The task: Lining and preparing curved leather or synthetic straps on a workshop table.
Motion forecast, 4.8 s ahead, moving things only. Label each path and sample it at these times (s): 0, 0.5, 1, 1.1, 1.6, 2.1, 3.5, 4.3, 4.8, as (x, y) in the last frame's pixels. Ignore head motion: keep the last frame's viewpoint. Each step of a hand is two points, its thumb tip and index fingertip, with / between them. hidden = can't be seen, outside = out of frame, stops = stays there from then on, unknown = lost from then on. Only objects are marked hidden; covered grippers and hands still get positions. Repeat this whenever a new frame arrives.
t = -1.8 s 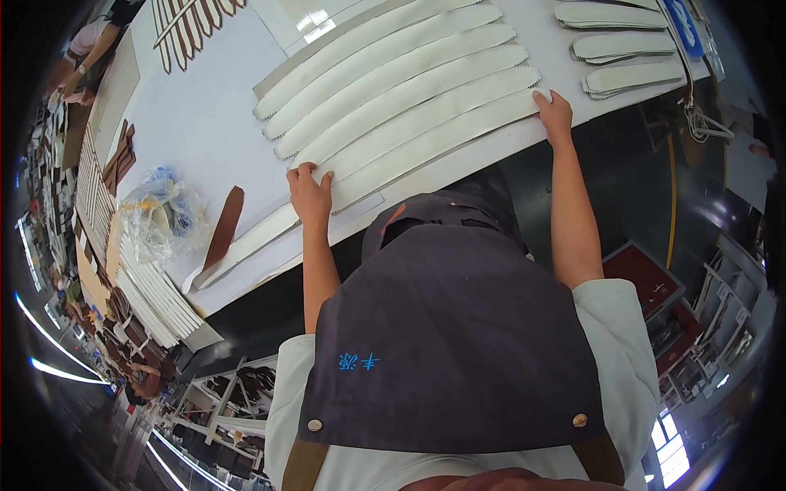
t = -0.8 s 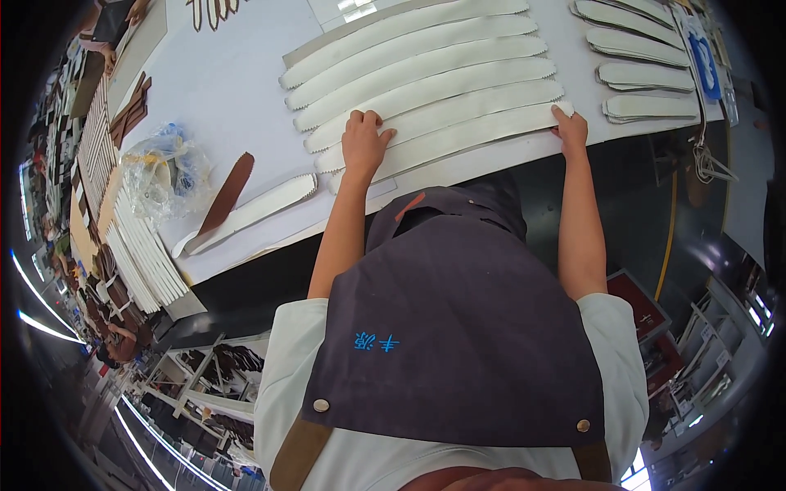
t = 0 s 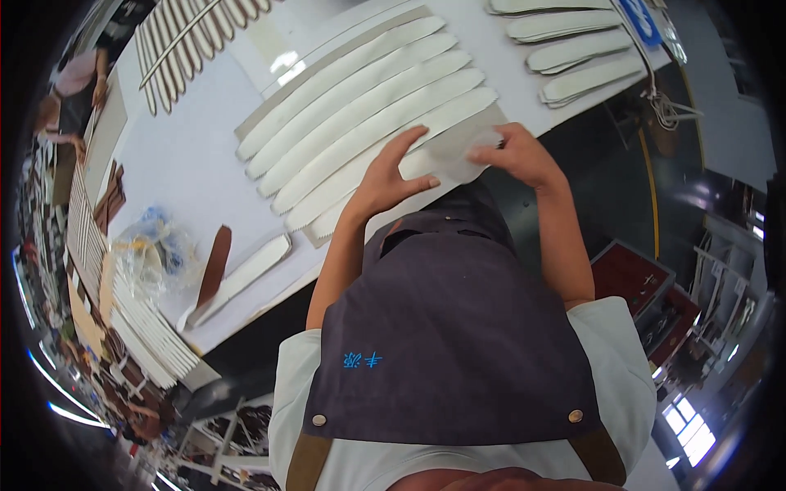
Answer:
white strap with brown underside: (411, 169) (571, 103) (607, 81) (607, 79) (592, 76) (604, 74) stops
white strap with brown underside: (387, 150) (387, 150) (387, 150) (387, 150) (387, 150) (387, 150) (424, 137) (588, 54) (575, 55)
left hand: (433, 177)/(422, 138) (448, 157)/(441, 144) (517, 106)/(510, 101) (523, 104)/(514, 100) (526, 106)/(517, 104) (399, 159)/(392, 154) (335, 204)/(318, 202) (519, 73)/(510, 72) (517, 87)/(508, 86)
right hand: (479, 145)/(477, 140) (605, 80)/(602, 85) (638, 76)/(639, 79) (638, 72)/(639, 74) (636, 76)/(634, 74) (503, 93)/(495, 86) (513, 91)/(507, 91) (637, 49)/(636, 49) (617, 36)/(617, 33)

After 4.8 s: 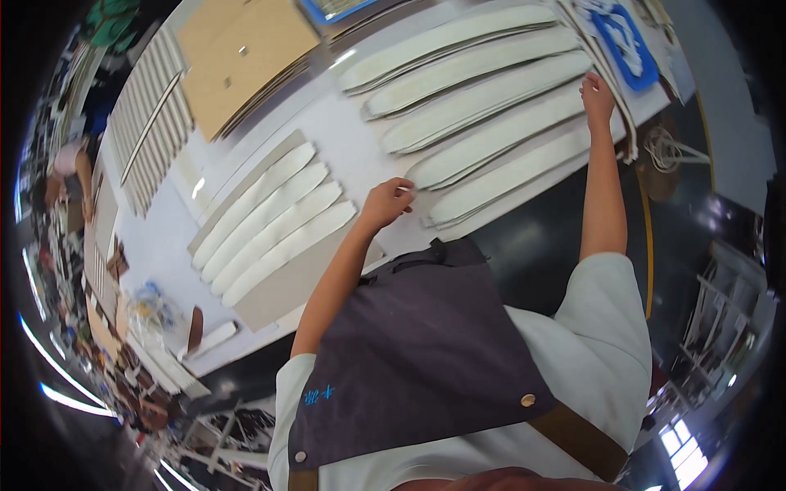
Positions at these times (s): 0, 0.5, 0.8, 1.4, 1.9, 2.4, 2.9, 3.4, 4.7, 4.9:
white strap with brown underside: (285, 252) (285, 252) (285, 246) (291, 244) (292, 241) (292, 241) (292, 241) (292, 241) (295, 230) (295, 232)
left hand: (412, 193)/(409, 187) (261, 259)/(252, 250) (249, 258)/(235, 250) (266, 236)/(237, 235) (263, 245)/(242, 245) (273, 258)/(251, 259) (271, 255)/(250, 257) (264, 254)/(245, 254) (233, 247)/(210, 253) (234, 248)/(211, 254)
right hand: (585, 82)/(587, 77) (351, 195)/(356, 178) (351, 209)/(353, 196) (353, 199)/(357, 195) (313, 212)/(312, 207) (285, 216)/(288, 214) (287, 210)/(294, 207) (469, 239)/(464, 236) (362, 192)/(368, 191) (369, 193)/(374, 194)

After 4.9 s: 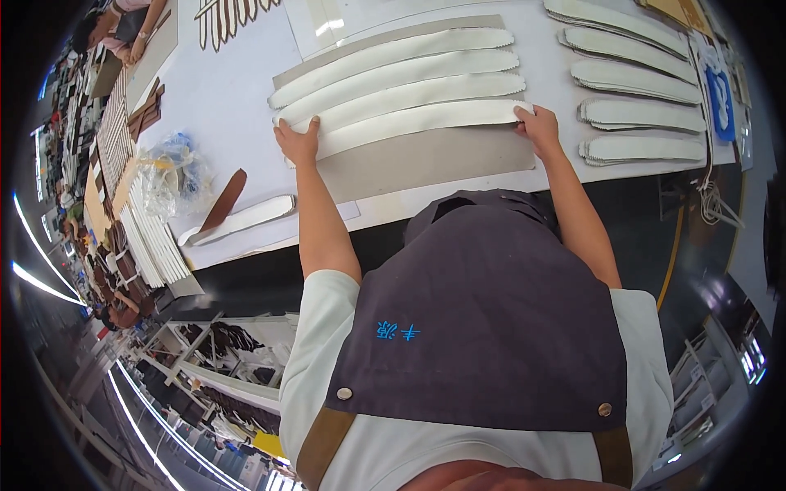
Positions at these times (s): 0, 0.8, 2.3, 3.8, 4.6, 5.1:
white strap with brown underside: (411, 120) (411, 120) (396, 129) (433, 137) (634, 92) (613, 89)
left hand: (318, 119)/(280, 120) (392, 98)/(351, 77) (328, 125)/(292, 124) unknown
right hand: (516, 108)/(516, 113) (499, 112)/(500, 115) (433, 132)/(433, 139) (484, 139)/(479, 126) (671, 82)/(653, 65) (657, 111)/(620, 101)

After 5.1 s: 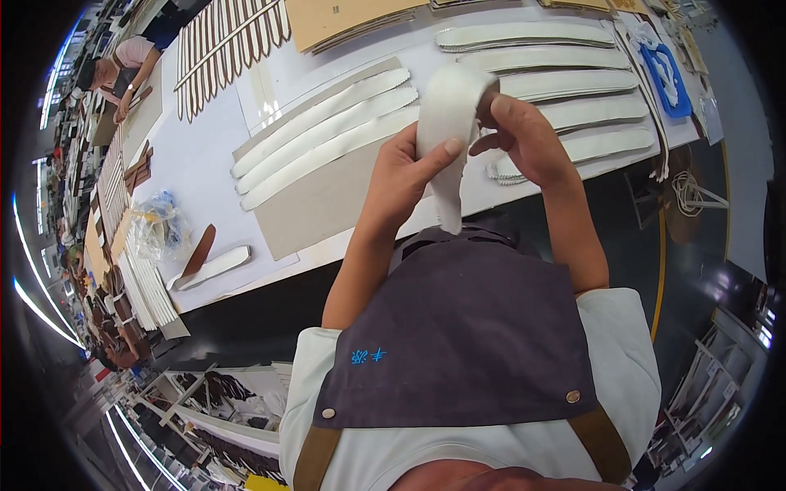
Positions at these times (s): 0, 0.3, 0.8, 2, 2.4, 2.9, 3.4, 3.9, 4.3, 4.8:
white strap with brown underside: (452, 98) (452, 122) (452, 116) (442, 119) (439, 124) (442, 125) (449, 131) (442, 133) (417, 124) (475, 86)
left hand: (457, 141)/(456, 130) (470, 134)/(466, 123) (469, 118)/(461, 109) (464, 121)/(459, 111) (459, 128)/(455, 119) (458, 118)/(452, 110) (483, 142)/(459, 125) (474, 142)/(452, 122) (434, 137)/(422, 110) (489, 97)/(474, 67)
right hand: (498, 98)/(465, 106) (484, 124)/(479, 123) (487, 112)/(491, 112) (515, 98)/(514, 106) (575, 87)/(567, 101) (510, 133)/(498, 121) (494, 143)/(494, 139) (526, 110)/(528, 109) (625, 119)/(625, 110) (597, 218)/(589, 223)

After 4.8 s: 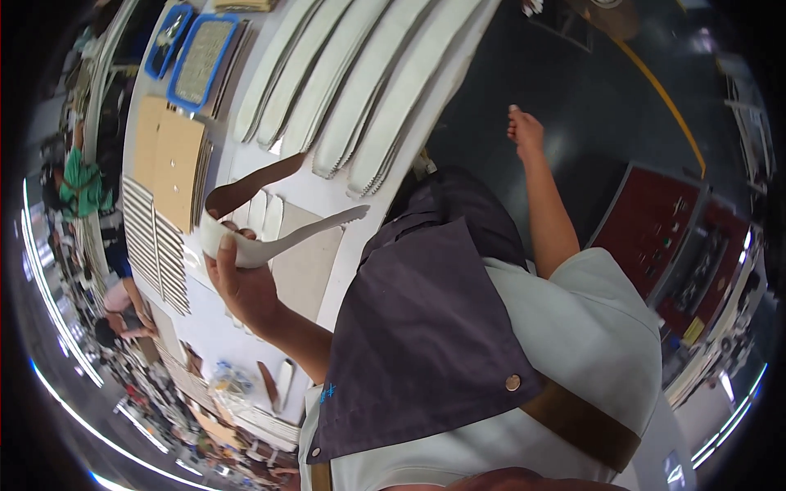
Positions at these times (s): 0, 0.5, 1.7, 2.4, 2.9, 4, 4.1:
white strap with brown underside: (217, 238) (208, 256) (215, 334) (178, 260) (149, 222) (173, 123) (175, 121)
left hand: (224, 240)/(212, 216) (205, 252)/(190, 233) (282, 249)/(268, 233) (274, 213)/(271, 192) (273, 205)/(267, 169) (234, 222)/(227, 223) (234, 217)/(226, 218)
right hand: (512, 106)/(509, 117) (429, 179)/(429, 179) (302, 245)/(299, 235) (301, 149)/(310, 141) (356, 132)/(348, 143) (438, 5)/(453, 23) (451, 3)/(467, 19)

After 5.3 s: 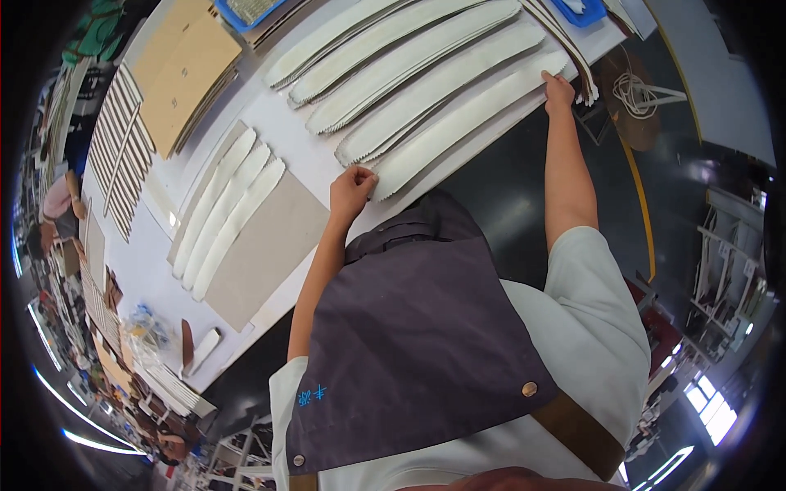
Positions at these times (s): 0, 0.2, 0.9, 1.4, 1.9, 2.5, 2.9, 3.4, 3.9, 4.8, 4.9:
white strap with brown underside: (233, 226) (233, 226) (233, 226) (231, 235) (237, 248) (246, 239) (269, 216) (426, 103) (450, 86) (422, 92) (422, 92)
left hand: (375, 179)/(370, 181) (379, 173)/(375, 173) (233, 254)/(233, 250) (213, 247)/(208, 242) (210, 247)/(205, 243) (219, 263)/(206, 268) (213, 266)/(211, 260) (327, 174)/(327, 169) (359, 158)/(355, 153) (195, 261)/(188, 258) (193, 263)/(187, 261)
right hand: (541, 72)/(543, 77) (561, 80)/(567, 83) (295, 159)/(293, 139) (291, 168)/(296, 160) (282, 181)/(283, 176) (313, 177)/(312, 169) (381, 152)/(378, 142) (545, 43)/(546, 45) (545, 36)/(550, 37) (288, 161)/(290, 153) (285, 165)/(287, 159)

